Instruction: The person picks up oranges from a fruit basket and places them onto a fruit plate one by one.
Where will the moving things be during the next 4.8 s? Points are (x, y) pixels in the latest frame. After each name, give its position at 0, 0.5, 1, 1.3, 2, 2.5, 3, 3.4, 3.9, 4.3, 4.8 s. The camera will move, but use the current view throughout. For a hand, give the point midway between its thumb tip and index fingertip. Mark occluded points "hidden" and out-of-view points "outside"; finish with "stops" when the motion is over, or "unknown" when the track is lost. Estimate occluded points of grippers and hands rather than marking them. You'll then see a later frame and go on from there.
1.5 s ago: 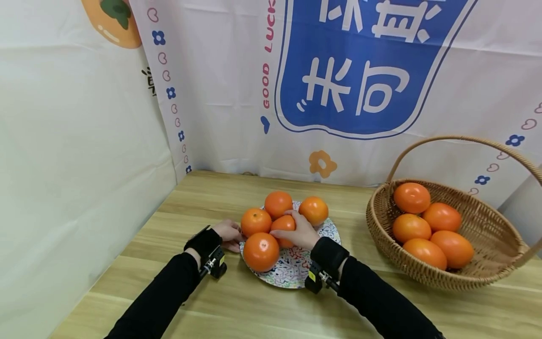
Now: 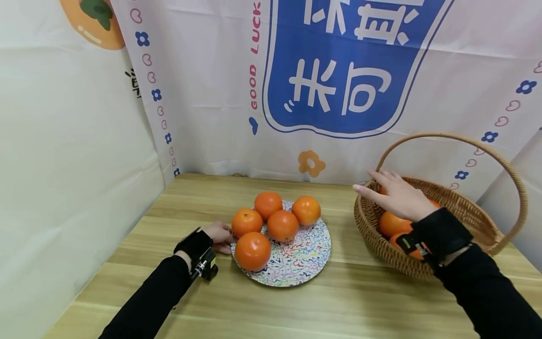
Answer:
orange: (401, 243) (401, 243) (401, 243) (401, 243) (401, 245) (397, 238) (405, 214) (392, 189) (331, 215) (291, 241) (285, 242)
right hand: (355, 180) (383, 212) (387, 237) (391, 243) (391, 251) (387, 245) (389, 216) (375, 190) (318, 213) (279, 238) (275, 237)

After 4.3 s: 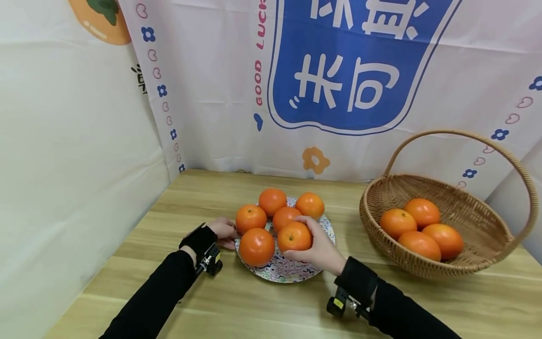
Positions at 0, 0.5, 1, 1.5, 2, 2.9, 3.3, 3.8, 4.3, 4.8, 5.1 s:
orange: (419, 247) (419, 247) (419, 247) (419, 247) (419, 247) (419, 247) (419, 247) (411, 243) (409, 244) (408, 225) (404, 190)
right hand: (282, 235) (278, 234) (280, 233) (277, 231) (294, 209) (392, 191) (396, 234) (395, 245) (394, 248) (394, 225) (385, 193)

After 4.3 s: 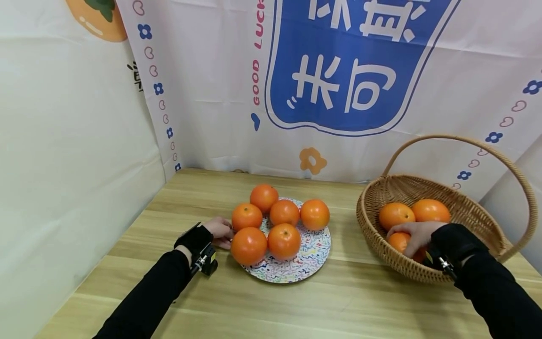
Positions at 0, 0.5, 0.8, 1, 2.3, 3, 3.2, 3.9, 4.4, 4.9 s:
orange: (403, 245) (403, 226) (400, 192) (380, 196) (308, 227) (308, 233) (308, 233) (316, 235) stops
right hand: (389, 249) (389, 226) (380, 194) (360, 196) (295, 229) (293, 234) (291, 233) (328, 184) (371, 169) (372, 182)

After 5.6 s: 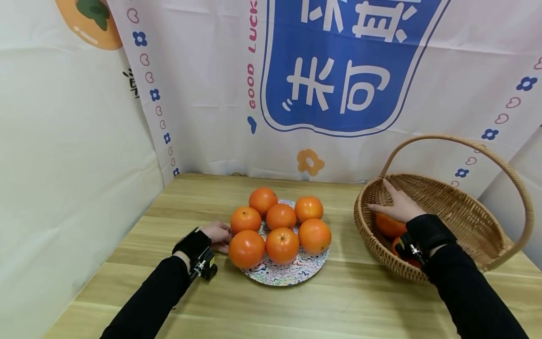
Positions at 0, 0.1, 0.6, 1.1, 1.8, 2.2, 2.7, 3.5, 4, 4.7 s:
orange: (391, 222) (391, 222) (386, 227) (386, 229) (387, 201) (375, 184) (303, 248) (278, 263) stops
right hand: (368, 195) (366, 205) (368, 227) (371, 227) (374, 204) (360, 186) (287, 251) (266, 266) (265, 265) (261, 264)

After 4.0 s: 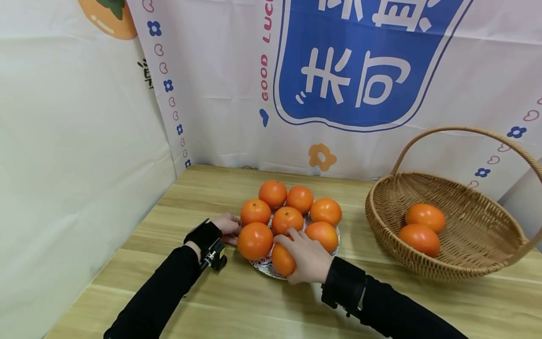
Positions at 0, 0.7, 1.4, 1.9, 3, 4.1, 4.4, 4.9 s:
orange: (419, 240) (419, 240) (419, 240) (419, 240) (419, 240) (407, 244) (406, 242) (409, 225)
right hand: (275, 260) (271, 259) (267, 248) (319, 167) (390, 214) (390, 238) (390, 239) (392, 223)

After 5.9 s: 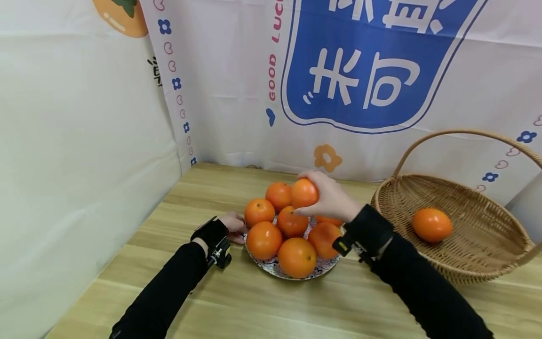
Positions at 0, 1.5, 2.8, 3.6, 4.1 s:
orange: (305, 194) (276, 213) stops
orange: (432, 225) (432, 225) (432, 225) (442, 231) (439, 231)
right hand: (289, 194) (261, 211) (415, 175) (420, 225) (420, 226)

